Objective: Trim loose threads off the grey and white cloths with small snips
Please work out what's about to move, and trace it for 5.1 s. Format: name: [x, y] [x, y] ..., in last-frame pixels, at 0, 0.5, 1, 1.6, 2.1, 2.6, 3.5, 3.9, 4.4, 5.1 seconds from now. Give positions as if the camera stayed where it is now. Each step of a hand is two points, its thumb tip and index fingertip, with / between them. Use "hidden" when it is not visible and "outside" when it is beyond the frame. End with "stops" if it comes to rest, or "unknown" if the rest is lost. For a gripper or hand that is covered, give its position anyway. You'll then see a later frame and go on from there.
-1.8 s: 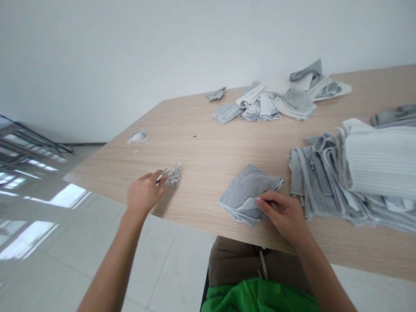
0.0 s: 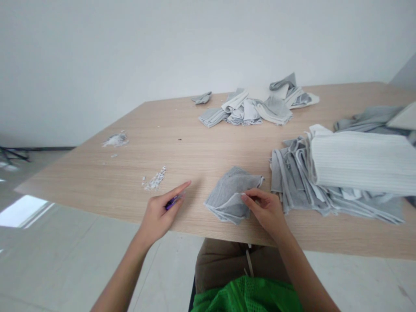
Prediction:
purple thread snips: [173, 202] [201, 216] [226, 212] [226, 214] [227, 219] [224, 218] [225, 216] [224, 214] stops
left hand: [183, 197]/[187, 183] [215, 213]/[218, 201] [234, 210]/[234, 213] [232, 214]/[236, 208] [233, 219]/[239, 212] [234, 217]/[239, 211] [234, 214]/[237, 213] [233, 211]/[235, 211] stops
right hand: [243, 198]/[241, 201] [244, 196]/[243, 195] [247, 206]/[244, 201] [247, 218]/[241, 218] [249, 219]/[243, 216] [249, 216]/[245, 214] [249, 215]/[245, 213] [254, 214]/[248, 214] [247, 225]/[238, 220] [241, 223]/[235, 221]

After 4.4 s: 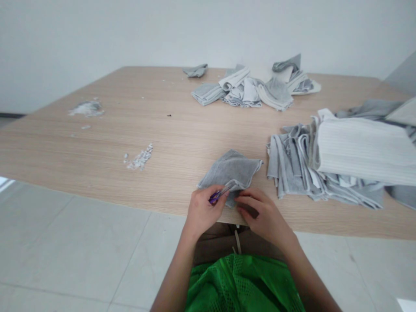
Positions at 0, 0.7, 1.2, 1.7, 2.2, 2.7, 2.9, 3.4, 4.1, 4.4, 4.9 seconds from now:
purple thread snips: [218, 196] [216, 196] [218, 196] [219, 199] [218, 198] [217, 199] [217, 199] [216, 201] [208, 197] [213, 194] [216, 201]
left hand: [227, 193]/[228, 194] [227, 193]/[228, 193] [226, 193]/[228, 192] [229, 200]/[230, 191] [227, 196]/[230, 193] [228, 197]/[230, 194] [227, 198]/[230, 195] [228, 199]/[229, 196] [216, 195]/[223, 182] [219, 197]/[226, 191] [222, 204]/[230, 193]
right hand: [241, 208]/[233, 203] [235, 206]/[229, 204] [237, 199]/[229, 196] [238, 197]/[231, 195] [233, 202]/[231, 194] [237, 197]/[231, 195] [234, 198]/[231, 198] [236, 198]/[230, 198] stops

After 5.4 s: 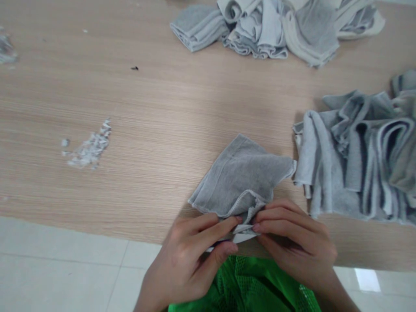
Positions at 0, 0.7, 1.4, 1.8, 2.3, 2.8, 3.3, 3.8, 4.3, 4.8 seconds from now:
purple thread snips: [224, 237] [227, 240] [228, 242] hidden hidden hidden hidden [221, 248] [235, 249] [213, 245]
left hand: [233, 245]/[243, 222] [233, 245]/[243, 227] [233, 245]/[245, 227] [234, 251]/[244, 229] [235, 253]/[245, 228] [235, 253]/[244, 229] [234, 252]/[244, 231] [222, 252]/[234, 233] [250, 244]/[251, 228] [233, 234]/[237, 238]
right hand: [258, 231]/[251, 233] [258, 231]/[255, 234] [259, 232]/[258, 234] [259, 232]/[258, 235] stops

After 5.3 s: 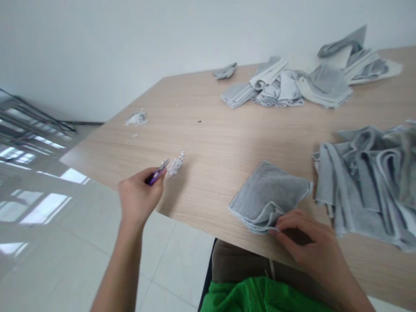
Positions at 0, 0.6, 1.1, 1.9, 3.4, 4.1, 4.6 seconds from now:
purple thread snips: [157, 174] [162, 166] [159, 171] [228, 214] [256, 238] [258, 228] [260, 229]
left hand: [165, 173]/[164, 172] [166, 166]/[165, 165] [170, 169]/[169, 160] [239, 210]/[242, 201] [264, 238]/[265, 229] [257, 231]/[262, 224] [259, 230]/[264, 223]
right hand: [276, 232]/[277, 234] [275, 229]/[279, 234] [277, 229]/[278, 232] [285, 235]/[279, 233] [286, 218]/[281, 215] [288, 219]/[279, 212] [288, 218]/[279, 212]

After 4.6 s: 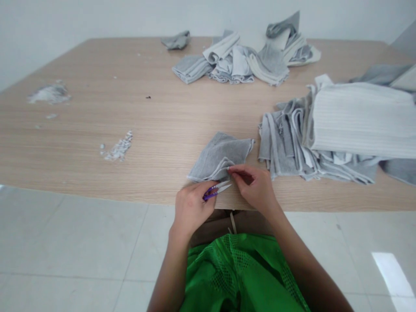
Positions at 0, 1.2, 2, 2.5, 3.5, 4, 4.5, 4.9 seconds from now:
purple thread snips: [214, 191] [206, 188] [207, 188] [210, 189] [223, 201] [225, 198] [227, 197] [229, 197]
left hand: [213, 191]/[218, 185] [215, 188]/[218, 186] [214, 189]/[218, 186] [214, 190]/[218, 186] [219, 208]/[225, 228] [224, 205]/[230, 223] unknown
right hand: [235, 175]/[227, 172] [222, 185]/[217, 183] [225, 183]/[222, 186] [227, 185]/[224, 185] [232, 190]/[231, 193] [234, 189]/[234, 193] stops

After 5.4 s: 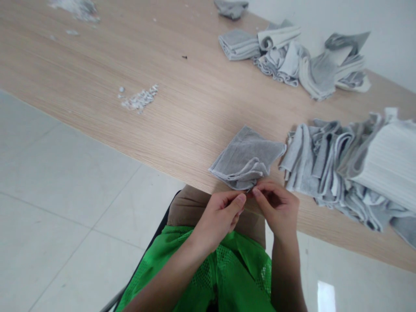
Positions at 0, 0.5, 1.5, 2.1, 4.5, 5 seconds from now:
purple thread snips: [248, 192] [247, 195] [210, 239] [194, 229] [202, 189] [231, 158]
folded grey cloth: [246, 159] [245, 159] [232, 172] [232, 172] [247, 161] [253, 165]
left hand: [250, 195]/[243, 210] [247, 197]/[243, 212] [210, 244]/[222, 233] [193, 231]/[209, 232] [220, 189]/[221, 179] [234, 156]/[242, 150]
right hand: [255, 191]/[254, 195] [259, 191]/[258, 195] [167, 108]/[165, 113] [147, 93]/[136, 97] [254, 202]/[247, 194] [267, 198]/[262, 190]

